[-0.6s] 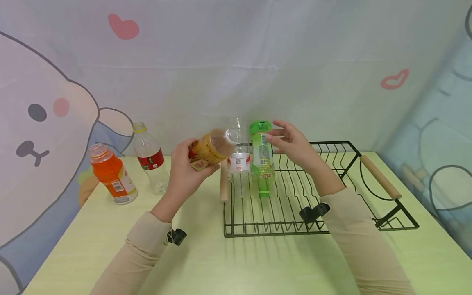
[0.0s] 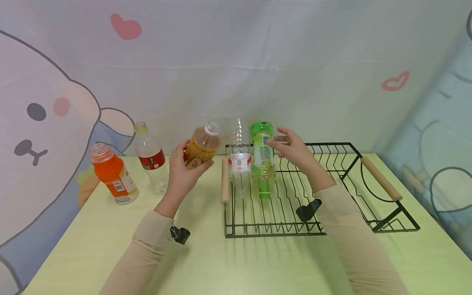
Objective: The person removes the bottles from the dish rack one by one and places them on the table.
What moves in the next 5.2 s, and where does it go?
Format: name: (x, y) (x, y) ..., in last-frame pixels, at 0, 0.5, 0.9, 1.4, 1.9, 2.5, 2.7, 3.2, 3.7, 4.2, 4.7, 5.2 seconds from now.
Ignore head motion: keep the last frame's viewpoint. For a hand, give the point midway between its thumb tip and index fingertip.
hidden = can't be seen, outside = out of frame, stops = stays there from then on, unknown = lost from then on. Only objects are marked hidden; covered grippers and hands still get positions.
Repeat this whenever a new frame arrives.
yellow and red labeled tea bottle: (200, 150) (195, 156) (192, 160) (190, 164) stops
green tea bottle: (263, 159) (263, 159) (263, 159) (263, 159) (263, 159) (263, 159) (263, 159) (266, 152) (275, 142) (279, 138) (268, 147) (261, 161)
left hand: (202, 151) (196, 155) (194, 158) (192, 161) (191, 165) (191, 165) (190, 165) (188, 165) (186, 167) (184, 165) (198, 166) (211, 172)
right hand: (269, 135) (267, 145) (266, 149) (265, 152) (263, 156) (262, 158) (262, 159) (266, 152) (276, 142) (279, 140) (271, 150) (266, 162)

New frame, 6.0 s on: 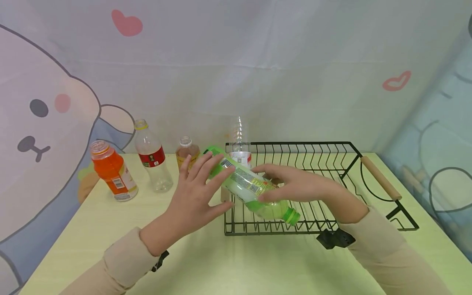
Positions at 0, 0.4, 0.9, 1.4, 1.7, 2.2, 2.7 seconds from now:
green tea bottle: (249, 186) (244, 191) (241, 195) (237, 195) (230, 190) (208, 186) (197, 186)
left hand: (232, 184) (238, 191) (236, 191) (232, 191) (225, 187) (206, 185) (195, 186)
right hand: (250, 182) (247, 186) (243, 189) (239, 188) (238, 179) (244, 147) (247, 137)

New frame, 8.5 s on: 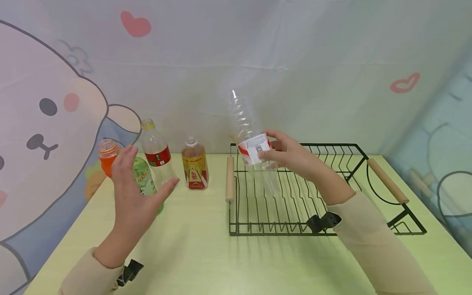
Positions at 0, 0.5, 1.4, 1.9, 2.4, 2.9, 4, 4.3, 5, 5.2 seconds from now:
clear water bottle with white and red label: (253, 145) (247, 159) (242, 169) (239, 180) (239, 186) (239, 190) (238, 194) (233, 189) (212, 177) (207, 175)
left hand: (162, 162) (184, 165) (216, 172) (227, 179) (233, 185) (237, 190) (238, 192) (233, 189) (215, 179) (210, 176)
right hand: (257, 144) (252, 155) (248, 166) (245, 175) (244, 180) (244, 183) (247, 184) (252, 176) (271, 173) (273, 179)

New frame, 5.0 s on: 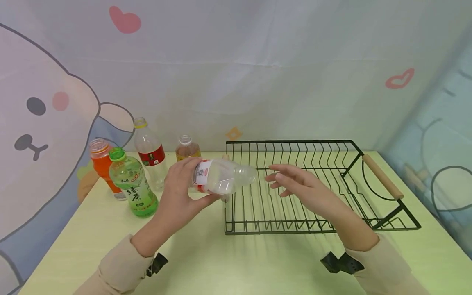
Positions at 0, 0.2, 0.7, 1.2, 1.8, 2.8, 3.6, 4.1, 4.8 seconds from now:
clear water bottle with white and red label: (209, 176) (203, 174) (193, 171) (187, 171) (179, 172) (173, 175) (172, 178) stops
left hand: (212, 178) (206, 175) (196, 172) (190, 173) (183, 172) (179, 175) (176, 176) (174, 177) (172, 190)
right hand: (268, 171) (269, 177) (273, 192) (269, 207) (266, 215) stops

